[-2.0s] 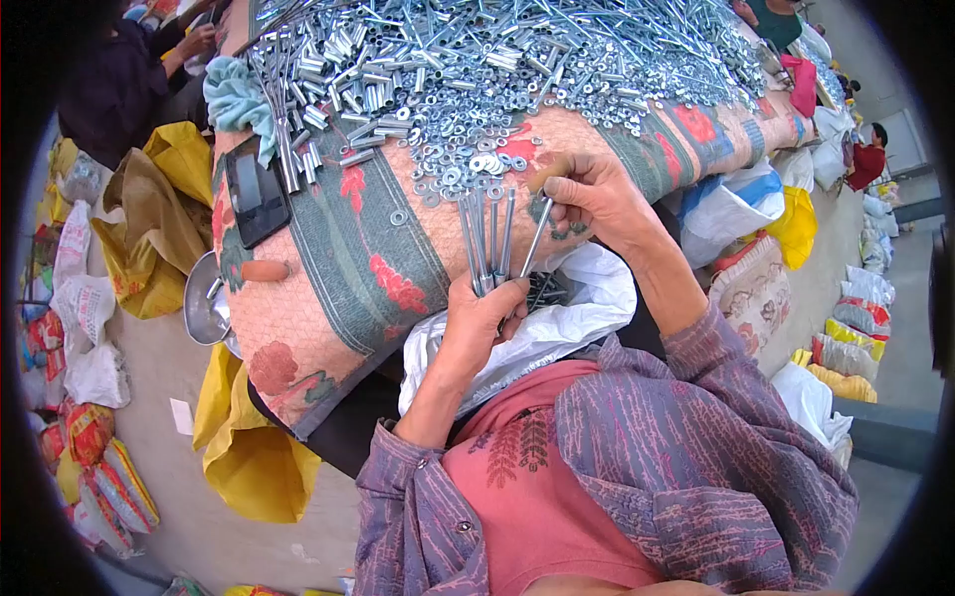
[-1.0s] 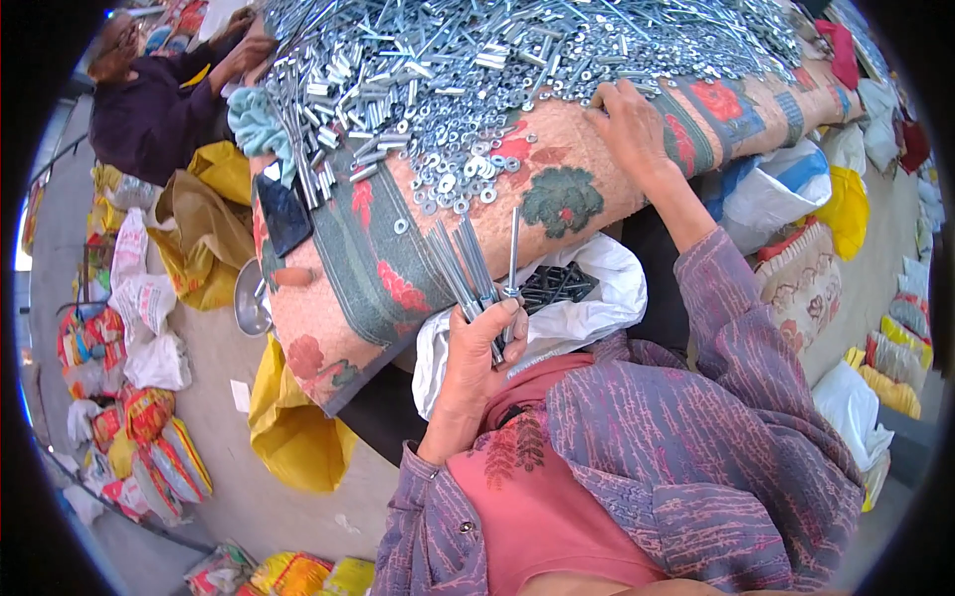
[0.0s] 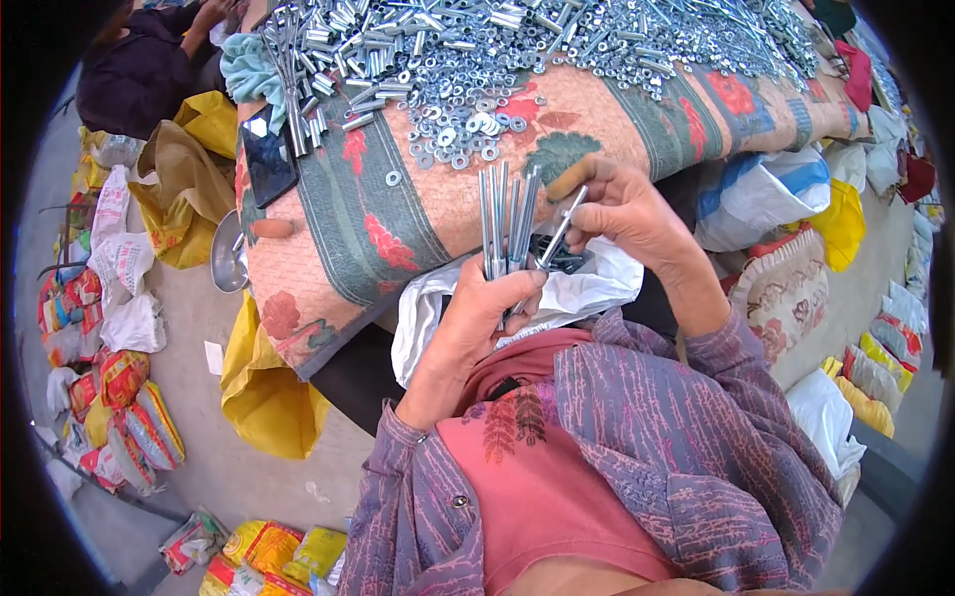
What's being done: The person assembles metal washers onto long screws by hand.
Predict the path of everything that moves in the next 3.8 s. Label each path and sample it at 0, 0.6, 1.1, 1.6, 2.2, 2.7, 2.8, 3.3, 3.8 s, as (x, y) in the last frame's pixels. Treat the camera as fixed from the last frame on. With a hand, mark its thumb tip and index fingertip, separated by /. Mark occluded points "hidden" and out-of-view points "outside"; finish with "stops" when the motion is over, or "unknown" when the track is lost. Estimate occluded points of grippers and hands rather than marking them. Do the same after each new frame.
bundle of long screws: (506, 231) (491, 223) (489, 219) (466, 218) (480, 216) (487, 225) (499, 228) (465, 209) (474, 214)
long screw with sleeve: (560, 234) (564, 193) (581, 198) (559, 199) (567, 199) (555, 203) (554, 203) hidden hidden
long screw with sleeve: hidden hidden hidden hidden hidden hidden hidden (506, 191) (526, 194)
left hand: (540, 277)/(534, 273) (532, 256)/(531, 261) (535, 256)/(534, 256) (517, 252)/(512, 254) (524, 252)/(521, 254) (519, 257)/(511, 256) (515, 255)/(503, 249) (508, 239)/(504, 237) (514, 242)/(512, 245)
right hand: (572, 212)/(568, 204) (555, 214)/(546, 203) (569, 215)/(562, 206) (571, 185)/(555, 171) (582, 166)/(554, 160) (540, 206)/(545, 220) (538, 206)/(545, 221) (526, 122)/(531, 106) (555, 104)/(552, 95)

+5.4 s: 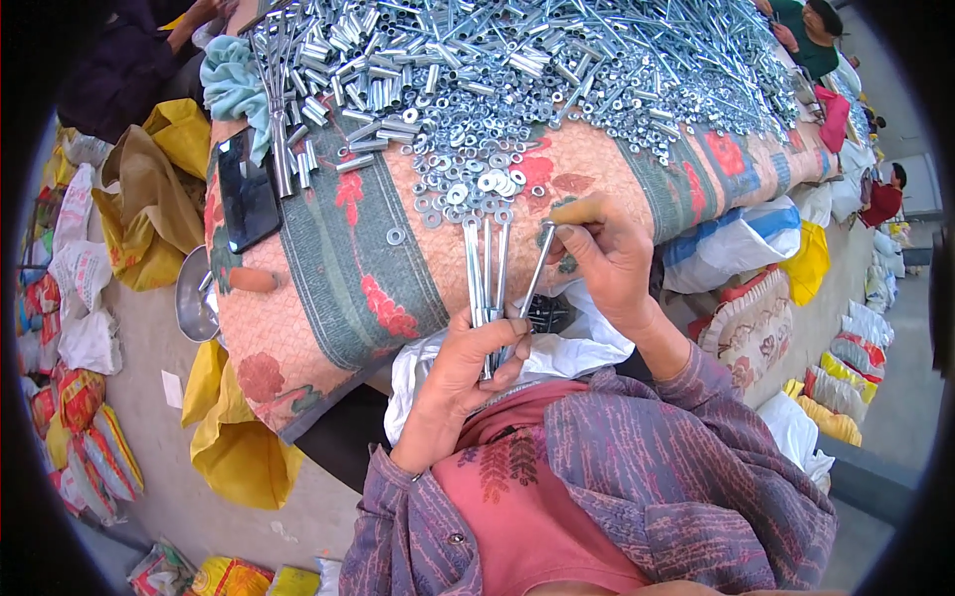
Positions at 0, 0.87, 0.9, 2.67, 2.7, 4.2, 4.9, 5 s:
bundle of long screws: (485, 279) (486, 272) (487, 274) (465, 288) (463, 290) (479, 280) (506, 287) (502, 286)
long screw with sleeve: (536, 274) (540, 263) (540, 265) (557, 268) (556, 269) (566, 271) (557, 255) (558, 257)
left hand: (521, 325)/(515, 325) (523, 318)/(518, 314) (524, 318)/(520, 313) (512, 326)/(511, 330) (511, 326)/(509, 330) (521, 325)/(517, 327) (530, 321)/(518, 313) (524, 322)/(511, 306)
right hand: (560, 237)/(561, 223) (596, 121)/(603, 89) (592, 127)/(597, 94) (545, 289)/(536, 269) (544, 290)/(535, 269) (583, 256)/(553, 240) (538, 271)/(545, 279) (536, 273)/(548, 277)

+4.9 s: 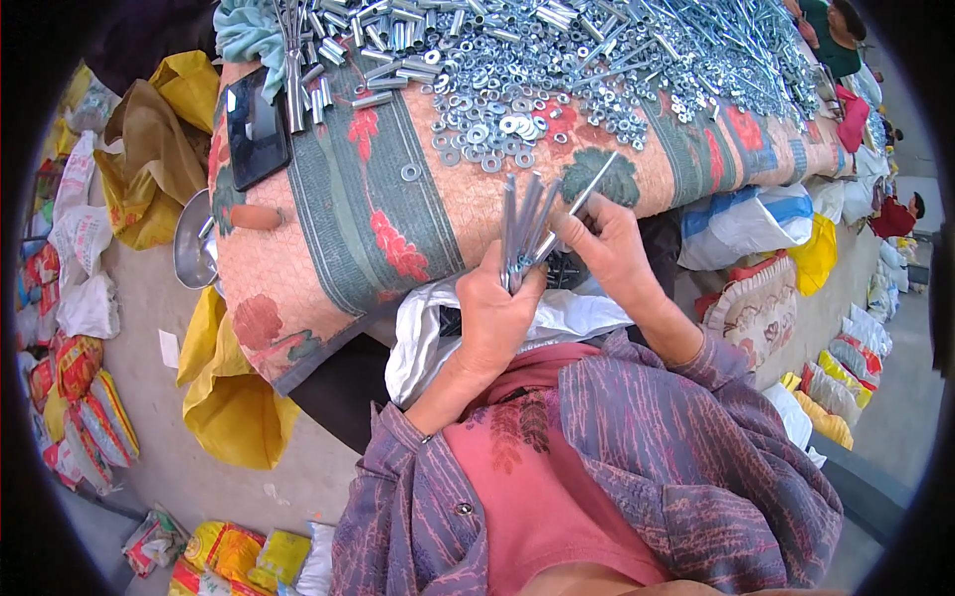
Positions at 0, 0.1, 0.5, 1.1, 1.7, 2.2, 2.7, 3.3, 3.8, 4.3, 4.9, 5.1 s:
bundle of long screws: (521, 235) (516, 233) (491, 221) (473, 224) (490, 231) (468, 220) (460, 218) (457, 217) (479, 218) (496, 225) (483, 219) (479, 221)
long screw with sleeve: hidden hidden (545, 216) (525, 210) (546, 228) (533, 211) (520, 209) (515, 203) (540, 220) (556, 229) (581, 200) (580, 204)
left hand: (544, 271)/(531, 263) (538, 272)/(525, 255) (532, 266)/(526, 258) (515, 264)/(512, 253) (525, 276)/(517, 267) (514, 270)/(507, 258) (503, 260)/(498, 251) (503, 258)/(496, 247) (517, 273)/(514, 265) (529, 280)/(530, 271) (530, 260)/(529, 261) (528, 260)/(528, 263)
right hand: (556, 219)/(561, 229) (553, 222)/(564, 228) (565, 146)/(567, 130) (577, 139)/(570, 125) (580, 176)/(561, 173) (561, 119)/(560, 104) (580, 115)/(584, 108) (540, 183)/(545, 168) (566, 178)/(556, 175) (551, 243)/(542, 237) (579, 201)/(563, 194) (601, 192)/(579, 182)

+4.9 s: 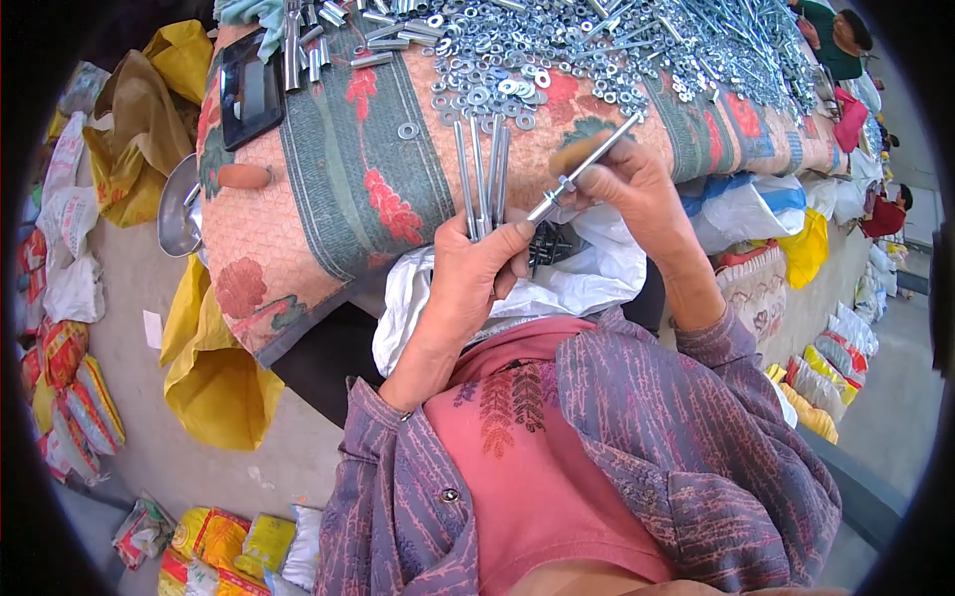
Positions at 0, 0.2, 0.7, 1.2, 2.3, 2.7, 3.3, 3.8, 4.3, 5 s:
bundle of long screws: (482, 182) (478, 184) (477, 182) (502, 202) (470, 190) (468, 191) (473, 193) (472, 194) (490, 198) (487, 193)
long screw with sleeve: (583, 167) (582, 171) (577, 173) (559, 163) hidden hidden hidden hidden hidden hidden
long screw with sleeve: hidden hidden hidden hidden (514, 180) (514, 180) (523, 186) (524, 187) (544, 200) (547, 198)
left hand: (529, 225)/(527, 227) (527, 225)/(526, 229) (527, 229)/(523, 231) (529, 234)/(519, 234) (509, 227)/(509, 219) (508, 224)/(507, 222) (511, 230)/(512, 226) (509, 228)/(510, 230) (525, 238)/(519, 241) (525, 239)/(518, 240)
right hand: (581, 167)/(564, 160) (604, 160)/(580, 151) (604, 163)/(568, 158) (541, 193)/(534, 191) (580, 115)/(575, 101) (591, 94)/(593, 84) (560, 124)/(551, 114) (566, 119)/(559, 102) (572, 164)/(567, 161) (606, 95)/(609, 83)

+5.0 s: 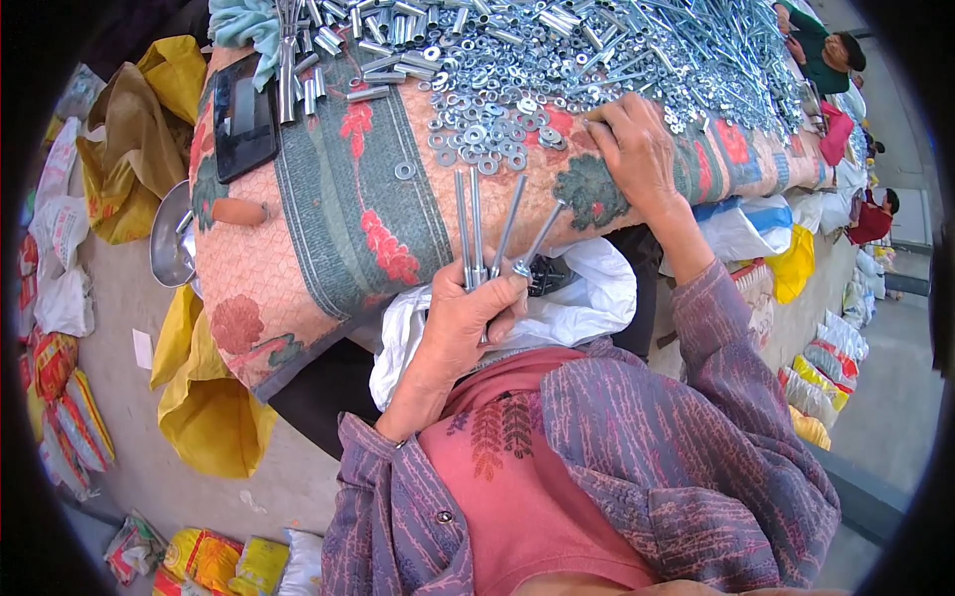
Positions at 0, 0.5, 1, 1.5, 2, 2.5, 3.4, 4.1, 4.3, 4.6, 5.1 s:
bundle of long screws: (480, 234) (484, 232) (485, 237) (483, 235) (476, 229) (487, 227) (462, 226) (483, 229) (487, 230) (491, 240) (478, 234)
long screw with sleeve: (540, 238) (537, 233) (538, 241) (559, 235) (574, 216) (583, 225) (559, 211) (573, 222) (579, 220) (571, 223) hidden
left hand: (519, 279)/(511, 280) (519, 273)/(513, 277) (519, 280)/(515, 282) (513, 271)/(522, 271) (518, 269)/(516, 267) (527, 272)/(522, 274) (506, 263)/(502, 268) (523, 270)/(516, 273) (522, 268)/(515, 272) (523, 279)/(509, 270) (520, 269)/(512, 250)
right hand: (596, 128)/(600, 116) (579, 118)/(584, 110) (562, 211)/(564, 197) (560, 240)/(550, 228) (571, 210)/(559, 179) (599, 194)/(570, 173) (574, 243)/(561, 235) (583, 206)/(559, 186) (563, 229)/(546, 226) (548, 230)/(543, 235) (572, 222)/(559, 206)

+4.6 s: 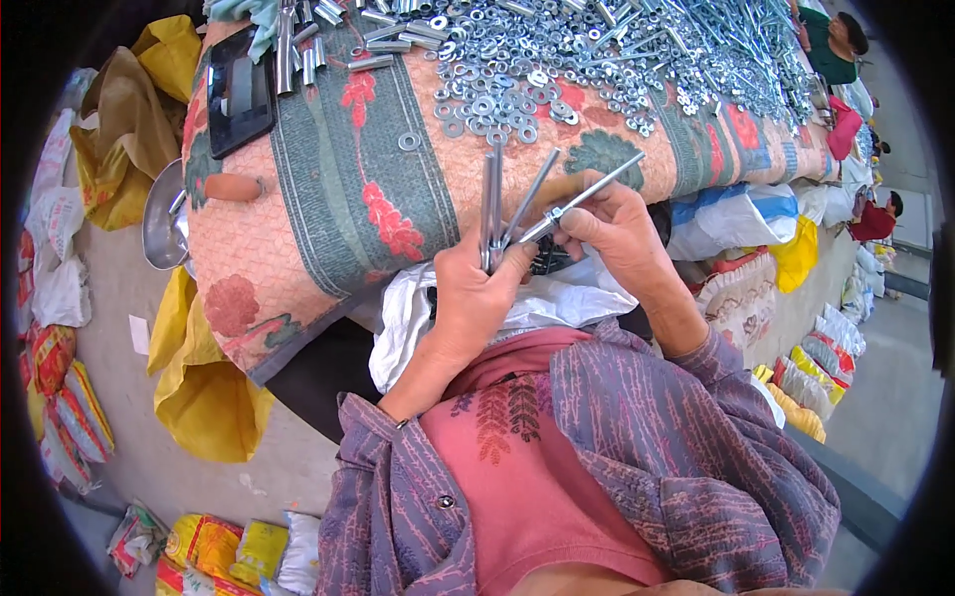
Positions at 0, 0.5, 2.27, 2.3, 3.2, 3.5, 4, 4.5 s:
bundle of long screws: (498, 213) (486, 206) (476, 209) (476, 210) (465, 202) (480, 208) stops
long screw with sleeve: hidden (512, 189) (542, 212) (541, 215) (538, 201) (544, 211) (545, 227) (585, 207)
left hand: (531, 254)/(516, 244) (530, 243)/(520, 224) (522, 249)/(519, 252) (523, 252)/(521, 254) (515, 243)/(508, 247) (518, 250)/(513, 255) (516, 262)/(509, 265) (514, 251)/(520, 255)
right hand: (559, 204)/(553, 209) (584, 197)/(570, 180) (570, 179)/(570, 168) (568, 185)/(570, 172) (567, 154)/(565, 150) (573, 176)/(579, 156) (572, 200)/(563, 182) (590, 209)/(582, 199)

